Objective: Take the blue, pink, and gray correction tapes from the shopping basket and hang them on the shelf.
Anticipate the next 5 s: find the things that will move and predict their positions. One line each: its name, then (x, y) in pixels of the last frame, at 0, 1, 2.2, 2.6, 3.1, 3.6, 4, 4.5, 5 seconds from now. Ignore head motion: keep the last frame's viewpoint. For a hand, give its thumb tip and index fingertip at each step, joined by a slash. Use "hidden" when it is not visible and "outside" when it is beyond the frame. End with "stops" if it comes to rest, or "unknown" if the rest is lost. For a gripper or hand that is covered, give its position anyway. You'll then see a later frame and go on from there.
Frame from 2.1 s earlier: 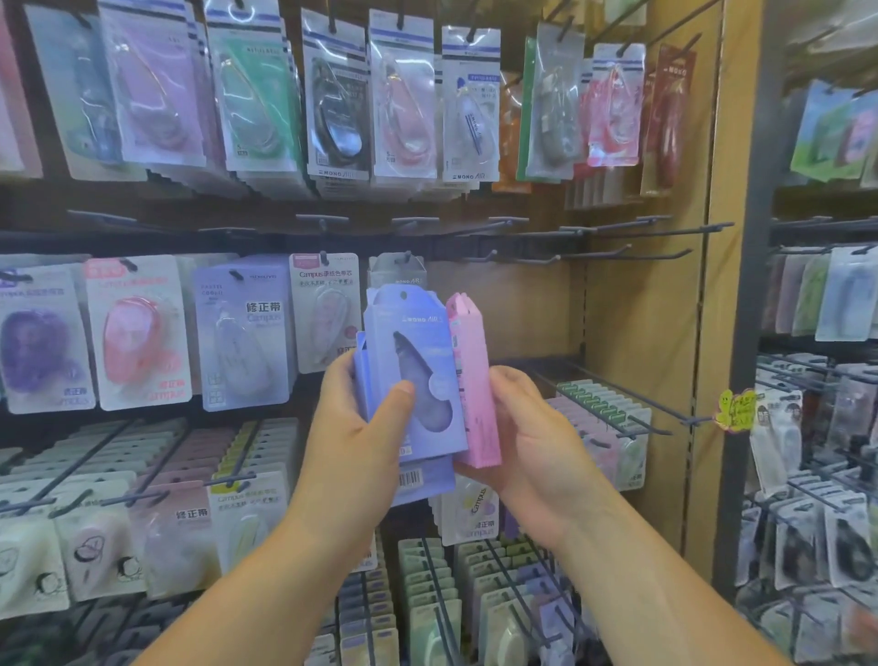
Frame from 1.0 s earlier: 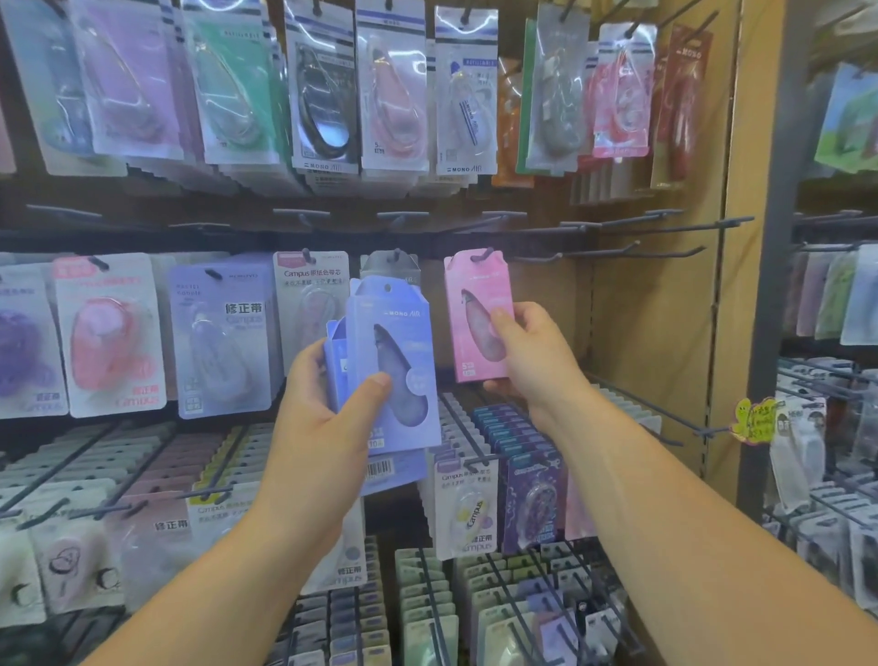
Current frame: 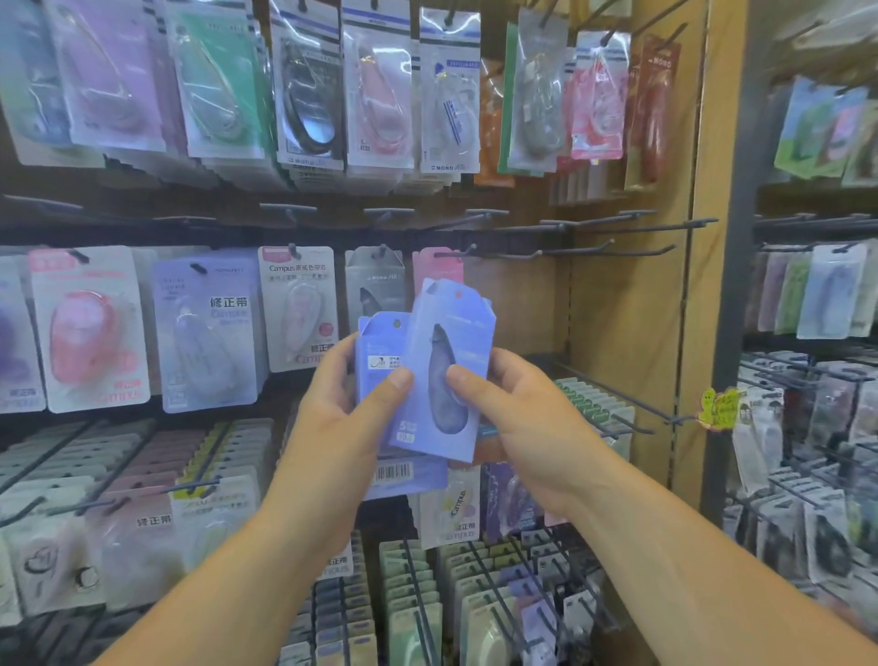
blue correction tape box: (444, 371) (474, 308) (470, 313) (473, 315) (499, 328) (498, 343) hidden hidden hidden
blue correction tape box: (386, 405) (366, 394) (359, 373) (422, 312) (466, 308) (464, 314) (458, 304) (439, 307) hidden
left hand: (420, 376)/(396, 336) (351, 359)/(348, 329) (342, 343)/(377, 365) (422, 299)/(424, 279) (456, 292)/(462, 300) (452, 306)/(453, 333) (445, 328)/(437, 342) (458, 393)/(445, 382) outside
right hand: (452, 367)/(437, 359) (487, 299)/(483, 308) (483, 314)/(476, 321) (487, 328)/(476, 332) (493, 336)/(480, 332) (499, 318)/(478, 334) (469, 313)/(462, 328) (518, 368)/(519, 366) outside

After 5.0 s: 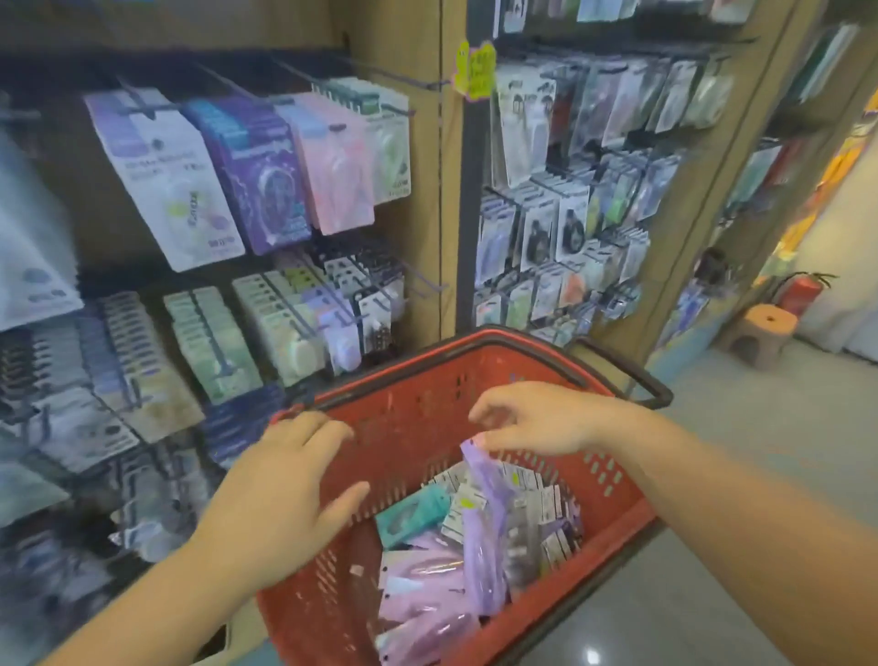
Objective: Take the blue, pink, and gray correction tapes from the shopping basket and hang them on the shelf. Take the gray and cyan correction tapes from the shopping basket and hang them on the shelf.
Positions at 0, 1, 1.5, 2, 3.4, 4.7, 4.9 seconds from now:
gray correction tape box: (521, 538) (515, 538) (481, 532) (414, 517) (389, 445) (125, 353) outside
cyan correction tape box: (413, 515) (413, 515) (413, 515) (413, 515) (437, 476) (257, 286) (178, 266)
left hand: (367, 489)/(346, 452) (370, 583)/(329, 549) (363, 584)/(324, 551) (361, 575)/(318, 552) (383, 514)/(335, 505) (133, 350)/(139, 313) outside
right hand: (473, 440)/(473, 421) (537, 535)/(505, 510) (490, 521)/(490, 512) (436, 531)/(418, 489) (409, 470)/(396, 453) (273, 299)/(265, 269) (196, 223)/(176, 203)

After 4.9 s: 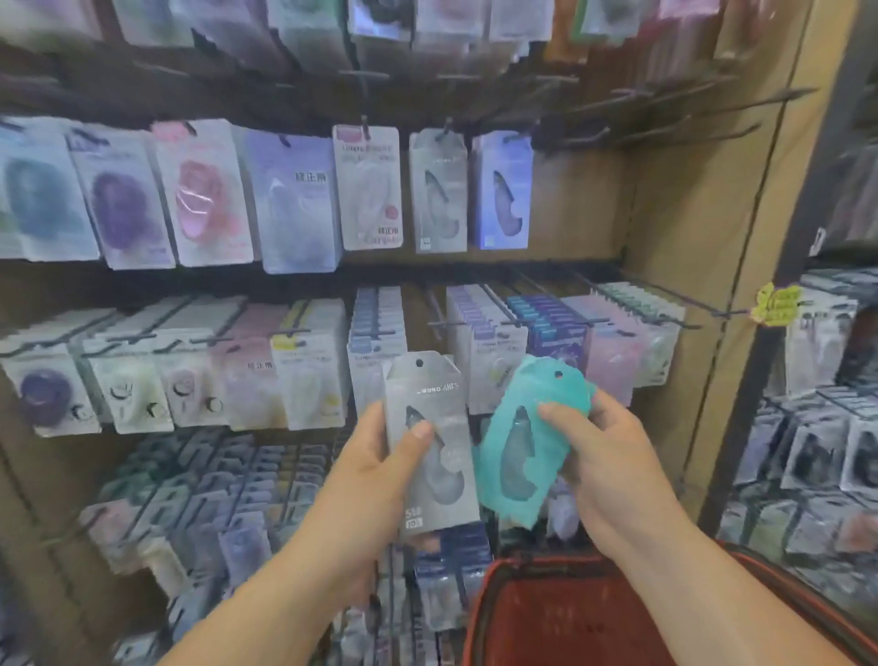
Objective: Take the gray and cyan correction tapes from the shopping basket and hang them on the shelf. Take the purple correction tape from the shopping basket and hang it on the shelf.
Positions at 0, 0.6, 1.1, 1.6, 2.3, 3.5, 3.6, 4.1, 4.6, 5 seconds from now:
gray correction tape box: (431, 442) (451, 207) (443, 197) (439, 198) (442, 195) hidden hidden hidden hidden hidden
cyan correction tape box: (531, 441) (546, 282) (550, 214) (541, 190) (510, 193) hidden hidden hidden hidden hidden
left hand: (420, 417)/(432, 402) (444, 201)/(452, 203) (436, 186)/(440, 201) (432, 194)/(421, 218) (436, 217)/(430, 249) outside outside outside outside outside
right hand: (540, 407)/(534, 393) (542, 243)/(537, 251) (554, 179)/(552, 171) (549, 155)/(546, 163) (517, 181)/(527, 194) outside outside outside outside outside

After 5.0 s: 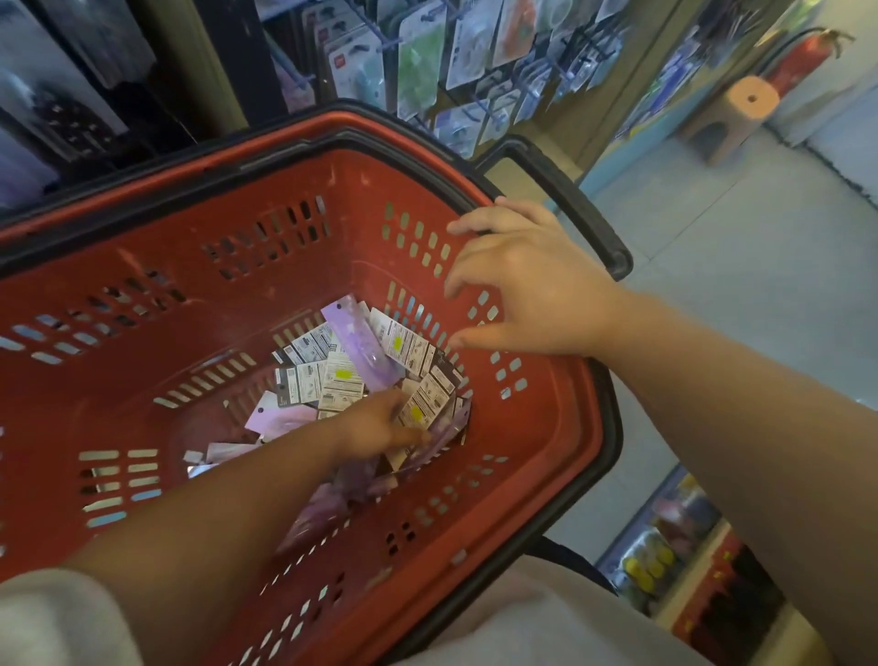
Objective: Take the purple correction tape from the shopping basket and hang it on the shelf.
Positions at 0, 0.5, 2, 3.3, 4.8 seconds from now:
bunch of purple correction tape packs: (432, 428) (410, 429) (376, 344) (111, 467) (171, 422)
left hand: (424, 436)/(415, 416) (426, 414)/(426, 419) (407, 356)/(390, 358) (145, 438)/(132, 417) (212, 409)/(186, 379)
right hand: (448, 342)/(452, 302) (449, 341)/(456, 303) (445, 332)/(458, 301) (429, 437)/(441, 417) (351, 356)/(363, 343)

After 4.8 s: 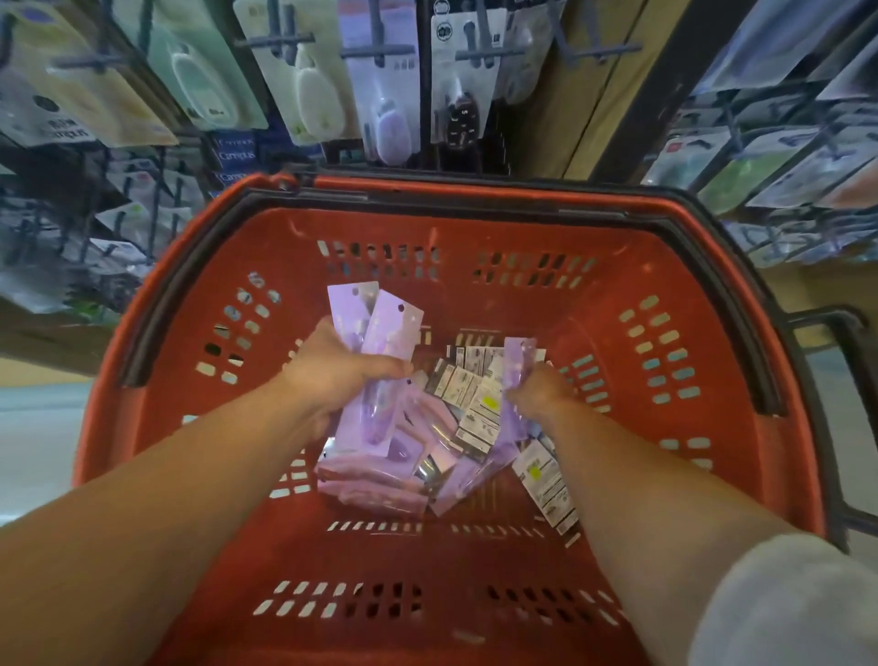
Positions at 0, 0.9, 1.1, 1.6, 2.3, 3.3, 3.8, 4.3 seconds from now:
purple correction tape pack: hidden hidden hidden hidden (368, 443) (344, 366) hidden hidden
purple correction tape pack: (517, 384) (475, 335) (459, 336) (380, 348) (147, 421) (71, 406) hidden hidden
bunch of purple correction tape packs: (373, 368) (390, 337) (378, 334) (311, 340) (79, 426) (25, 405) hidden hidden
left hand: (406, 377)/(399, 341) (428, 310)/(431, 287) (414, 295)/(425, 278) (398, 322)/(397, 299) (213, 411)/(208, 349) (173, 390)/(163, 315) unknown
right hand: (505, 391)/(519, 385) (477, 317)/(466, 302) (463, 317)/(462, 320) (401, 325)/(405, 336) (381, 441)/(399, 437) (375, 371)/(377, 373) (509, 133)/(511, 49) unknown

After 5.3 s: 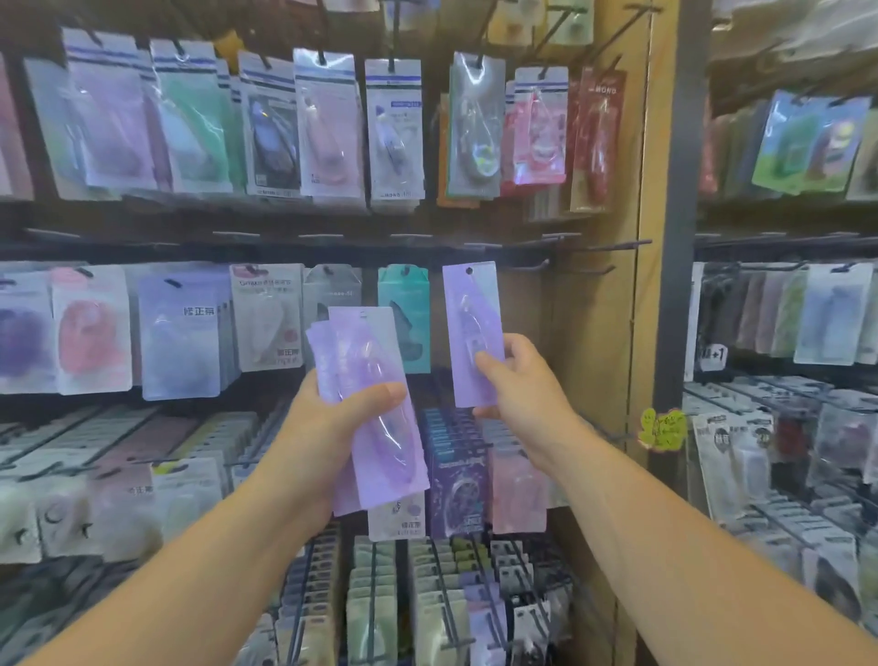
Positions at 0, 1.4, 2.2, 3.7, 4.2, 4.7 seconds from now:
purple correction tape pack: (475, 334) (465, 315) (465, 315) hidden hidden hidden
purple correction tape pack: (377, 406) (441, 392) (488, 334) (495, 313) stops
purple correction tape pack: hidden hidden (418, 449) (453, 460) (457, 365) (479, 331)
bunch of purple correction tape packs: (333, 409) (390, 410) (373, 425) (400, 407) (397, 420) (389, 417)
left hand: (399, 394)/(392, 371) (454, 385)/(450, 367) (401, 386)/(391, 378) (460, 395)/(428, 388) (409, 399)/(403, 385) (396, 394)/(389, 377)
right hand: (480, 348)/(479, 346) (440, 430)/(436, 414) (486, 354)/(486, 363) (431, 468)/(428, 432) (471, 401)/(466, 407) (485, 360)/(487, 373)

